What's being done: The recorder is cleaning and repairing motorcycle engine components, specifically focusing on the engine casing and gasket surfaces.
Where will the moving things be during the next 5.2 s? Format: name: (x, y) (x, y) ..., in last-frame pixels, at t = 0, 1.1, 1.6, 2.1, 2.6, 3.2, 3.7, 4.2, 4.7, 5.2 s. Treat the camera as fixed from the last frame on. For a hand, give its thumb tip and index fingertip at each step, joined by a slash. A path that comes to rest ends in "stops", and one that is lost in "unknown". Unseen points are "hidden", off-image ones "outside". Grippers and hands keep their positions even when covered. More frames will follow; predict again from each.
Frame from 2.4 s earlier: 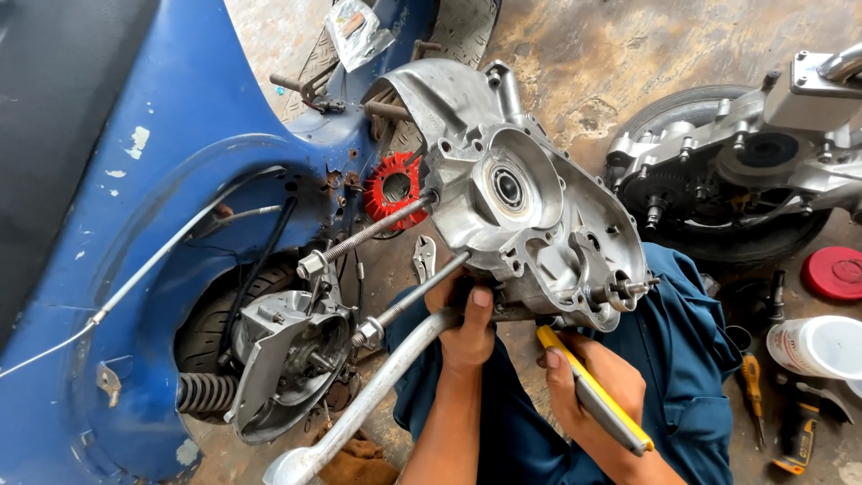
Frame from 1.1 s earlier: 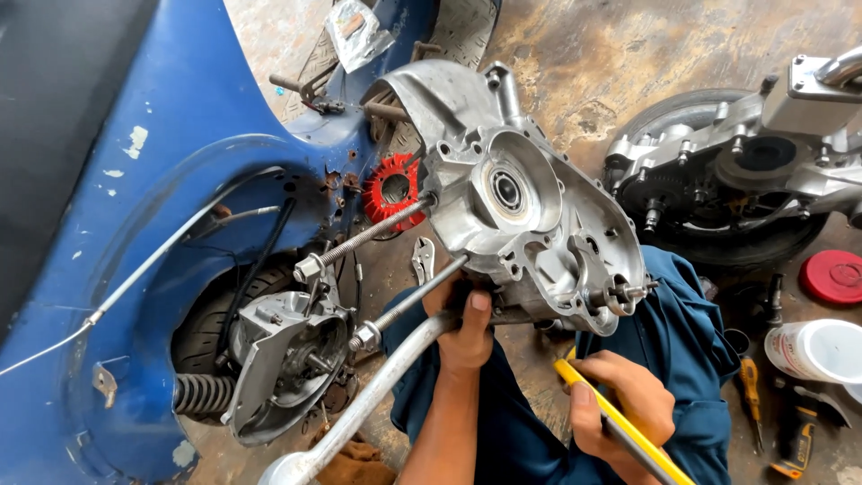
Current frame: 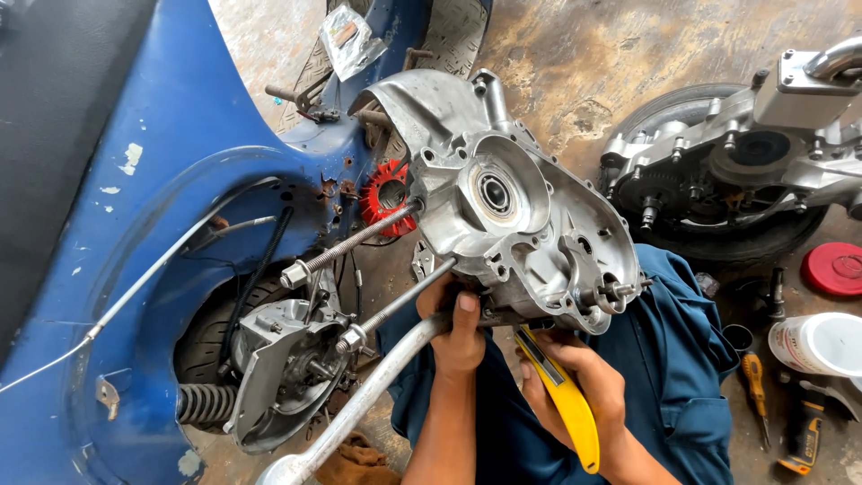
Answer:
silver engine casing half with kick lever: (509, 222) (506, 223) (506, 222) (506, 222) (510, 223) (499, 232) (486, 243) (506, 258) (495, 263) (543, 238)
yellow utility knife: (562, 395) (562, 390) (560, 391) (557, 392) (562, 396) (677, 319) (642, 288) (677, 310) (667, 333) (699, 333)
left hand: (468, 299)/(472, 261) (469, 299)/(477, 272) (469, 298)/(473, 263) (471, 299)/(471, 258) (472, 299)/(481, 273) (460, 293)/(468, 260) (461, 339)/(468, 261) (432, 262)/(471, 284) (408, 306)/(460, 246) (491, 263)/(527, 250)
right hand: (529, 366)/(551, 350) (529, 365)/(543, 342) (526, 364)/(544, 343) (525, 368)/(542, 342) (527, 369)/(541, 341) (643, 281)/(683, 271) (608, 246)/(620, 242) (636, 261)/(648, 254) (633, 293)/(648, 278) (667, 296)/(689, 274)

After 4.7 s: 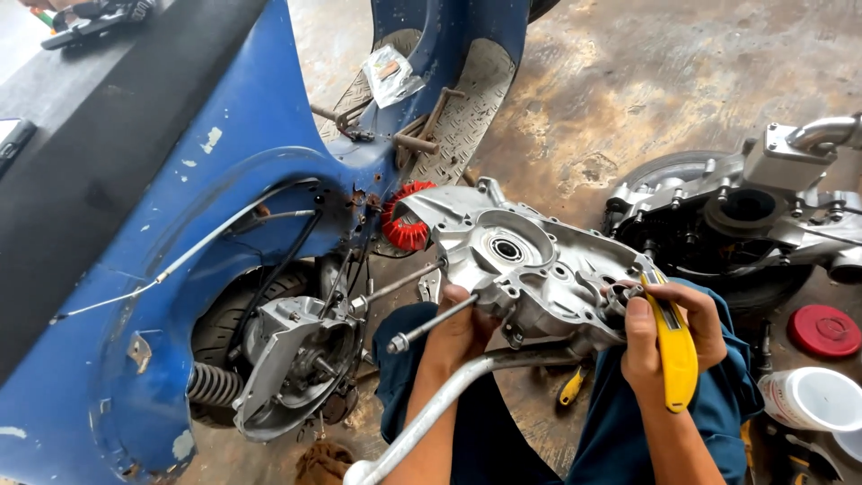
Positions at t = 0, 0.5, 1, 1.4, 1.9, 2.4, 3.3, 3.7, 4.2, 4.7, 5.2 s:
silver engine casing half with kick lever: (525, 267) (565, 254) stops
yellow utility knife: (672, 339) (700, 340) (649, 450) (651, 406) (637, 405) (625, 403) (627, 407) (620, 408) (613, 408) (604, 409) (604, 410)
left hand: (448, 292)/(492, 252) (515, 274)/(545, 269) (515, 282)/(533, 279) (513, 279)/(525, 274) (512, 282)/(527, 276) (512, 284)/(526, 275) (520, 282)/(526, 252) stops
right hand: (644, 303)/(658, 291) (673, 308)/(694, 288) (616, 401)/(617, 388) (612, 365)/(612, 351) (591, 367)/(607, 352) (587, 362)/(600, 355) (593, 364)/(612, 355) (585, 364)/(601, 357) (575, 367)/(589, 355) (566, 372)/(581, 363) (566, 371)/(581, 363)

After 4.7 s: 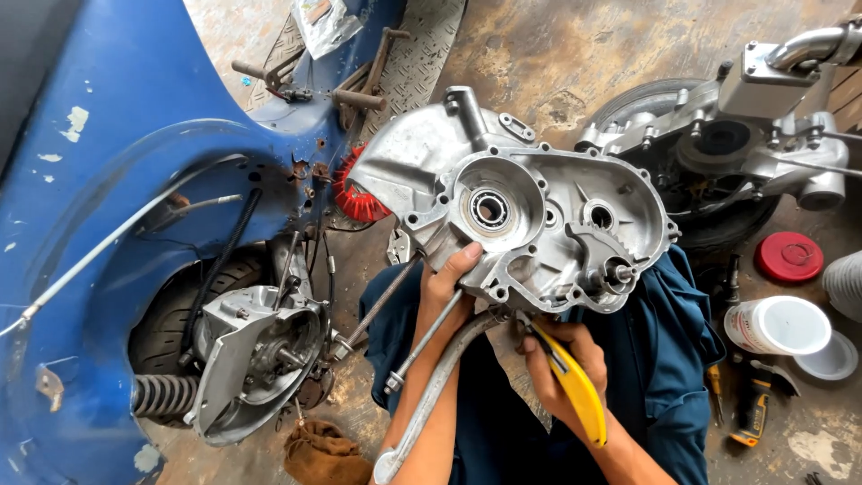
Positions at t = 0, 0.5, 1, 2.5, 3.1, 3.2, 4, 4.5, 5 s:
yellow utility knife: (571, 380) (571, 380) (565, 384) (565, 381) (546, 415) (535, 418) (583, 399) (593, 393) (568, 379)
right hand: (530, 343)/(545, 332) (530, 342)/(546, 333) (524, 346)/(540, 337) (523, 343)/(538, 331) (522, 362)/(512, 326) (512, 369)/(497, 326) (547, 344)/(561, 329) (543, 346)/(562, 340) (531, 353)/(547, 340)

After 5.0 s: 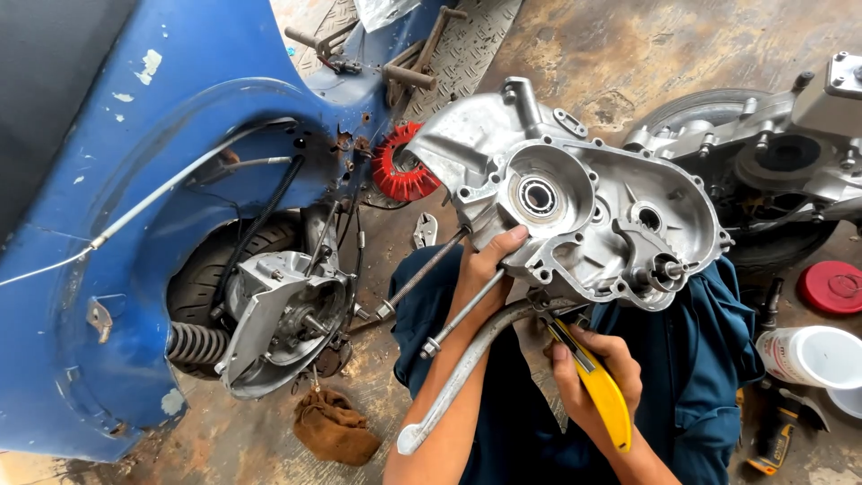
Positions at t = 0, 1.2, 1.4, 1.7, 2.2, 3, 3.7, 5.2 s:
yellow utility knife: (597, 381) (572, 387) (565, 395) (561, 393) (565, 393) (570, 390) (568, 395) (561, 395)
left hand: (514, 235)/(532, 212) (515, 236)/(531, 213) (514, 234)/(532, 213) (526, 252)/(527, 225) (519, 237)/(530, 209) stops
right hand: (561, 351)/(579, 340) (542, 359)/(554, 334) (534, 366)/(530, 338) (529, 365)/(531, 338) (535, 365)/(539, 337) (540, 361)/(549, 336) (537, 365)/(546, 338) (530, 366)/(537, 339)

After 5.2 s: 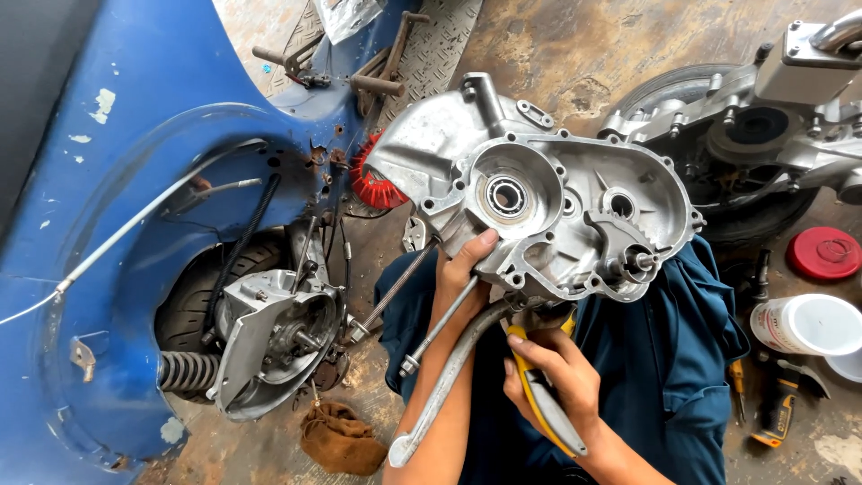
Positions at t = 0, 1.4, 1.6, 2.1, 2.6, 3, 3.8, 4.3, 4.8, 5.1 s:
right hand: (511, 364)/(513, 337) (512, 366)/(516, 339) (521, 357)/(528, 336) (513, 361)/(518, 336) (509, 367)/(511, 341) (522, 358)/(530, 336) (520, 360)/(526, 337) (507, 369)/(494, 316) (525, 361)/(547, 342) (505, 363)/(511, 344)

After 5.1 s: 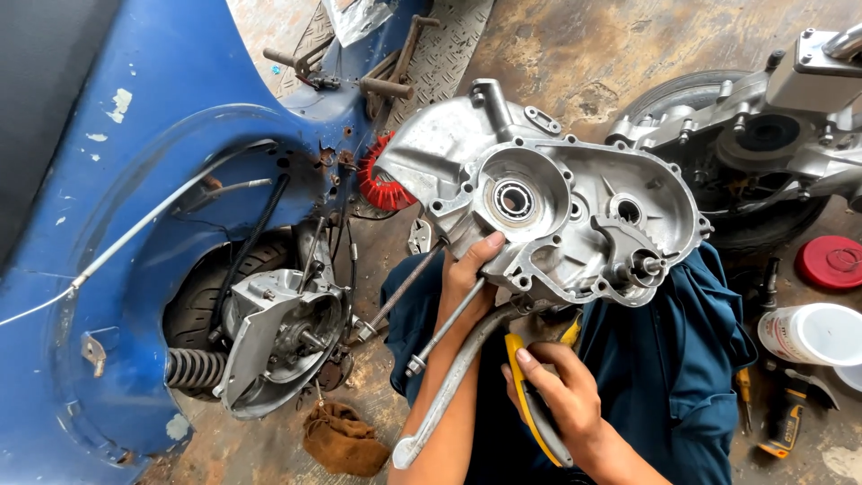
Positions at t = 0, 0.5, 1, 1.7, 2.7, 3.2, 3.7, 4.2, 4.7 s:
right hand: (513, 367)/(520, 348) (515, 370)/(511, 365) (530, 361)/(520, 355) (524, 365)/(541, 351) (527, 364)/(546, 354) (517, 372)/(536, 358) (519, 373)/(538, 360) (524, 369)/(543, 357) (526, 367)/(543, 358)

